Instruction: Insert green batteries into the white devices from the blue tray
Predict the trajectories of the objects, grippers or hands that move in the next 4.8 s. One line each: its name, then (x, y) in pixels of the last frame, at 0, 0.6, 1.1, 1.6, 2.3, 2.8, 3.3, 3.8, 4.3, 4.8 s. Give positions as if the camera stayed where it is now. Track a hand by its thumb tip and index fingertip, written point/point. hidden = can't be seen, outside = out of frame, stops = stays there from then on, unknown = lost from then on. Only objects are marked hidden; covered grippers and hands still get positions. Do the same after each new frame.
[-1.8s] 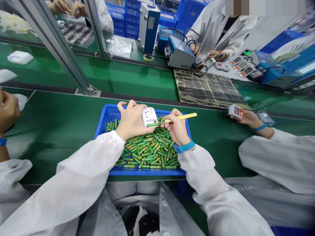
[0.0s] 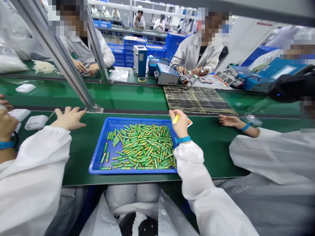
white plastic device: (78, 121) (65, 124) (65, 124) (65, 124) (65, 124) (65, 124) (65, 124) (65, 124) (65, 124) hidden
white plastic device: (188, 122) (166, 118) (144, 133) (144, 133) (141, 127) (140, 128) (139, 126) (140, 127) (136, 121) hidden
yellow pry tool: (176, 119) (185, 112) (158, 121) (160, 124) (161, 128) (153, 138) (167, 127) (165, 123) (162, 124) (162, 125)
left hand: (93, 119)/(87, 114) (150, 132)/(151, 116) (147, 148)/(149, 124) (146, 145)/(148, 125) (144, 136)/(142, 121) (143, 136)/(142, 126) (142, 135)/(139, 120) (144, 137)/(141, 121) (138, 128)/(137, 115) unknown
right hand: (169, 113)/(170, 115) (171, 108)/(166, 114) (142, 122)/(145, 128) (145, 119)/(143, 124) (145, 128)/(152, 130) (147, 131)/(150, 135) (152, 126)/(158, 129) (153, 125)/(158, 126) (152, 125)/(159, 127) (151, 127)/(156, 129)

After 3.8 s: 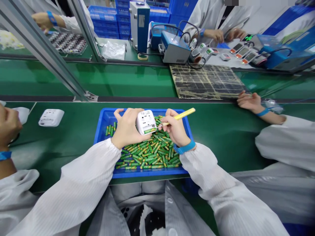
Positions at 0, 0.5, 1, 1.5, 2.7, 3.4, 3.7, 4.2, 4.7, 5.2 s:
white plastic device: (146, 122) (140, 114) hidden hidden (69, 114) stops
left hand: (150, 133)/(146, 113) (143, 122)/(141, 105) unknown
right hand: (162, 118)/(169, 120) (162, 118)/(171, 121) (159, 121)/(166, 124) (157, 122)/(163, 125) (168, 113)/(172, 116) (165, 115)/(171, 118) stops

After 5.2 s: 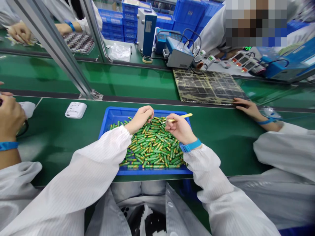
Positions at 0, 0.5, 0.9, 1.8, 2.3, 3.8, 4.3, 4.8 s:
left hand: (152, 114)/(153, 115) (153, 116)/(152, 115) (155, 120)/(154, 120) (146, 105)/(142, 111) (147, 105)/(145, 112) (152, 113)/(149, 119) (157, 133)/(156, 122) (160, 138)/(160, 121)

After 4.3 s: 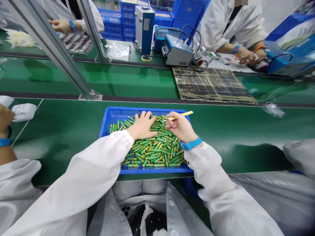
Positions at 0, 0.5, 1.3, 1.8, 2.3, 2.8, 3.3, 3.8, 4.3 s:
handful of green batteries: hidden hidden hidden hidden hidden (153, 122) (147, 122) stops
left hand: (157, 132)/(156, 121) (160, 138)/(160, 120) (157, 144)/(162, 123) (154, 141)/(161, 130) (152, 135)/(158, 131) (152, 128)/(158, 127) (152, 124)/(154, 119) (150, 123)/(152, 117) (153, 121)/(153, 116)

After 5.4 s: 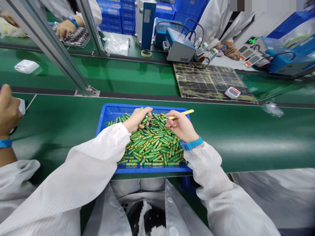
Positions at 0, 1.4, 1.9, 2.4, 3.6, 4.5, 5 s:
left hand: (153, 109)/(151, 115) (156, 111)/(154, 120) (156, 118)/(154, 124) (151, 116)/(152, 114) (152, 111)/(153, 105) (151, 119)/(153, 119) (152, 120)/(154, 120)

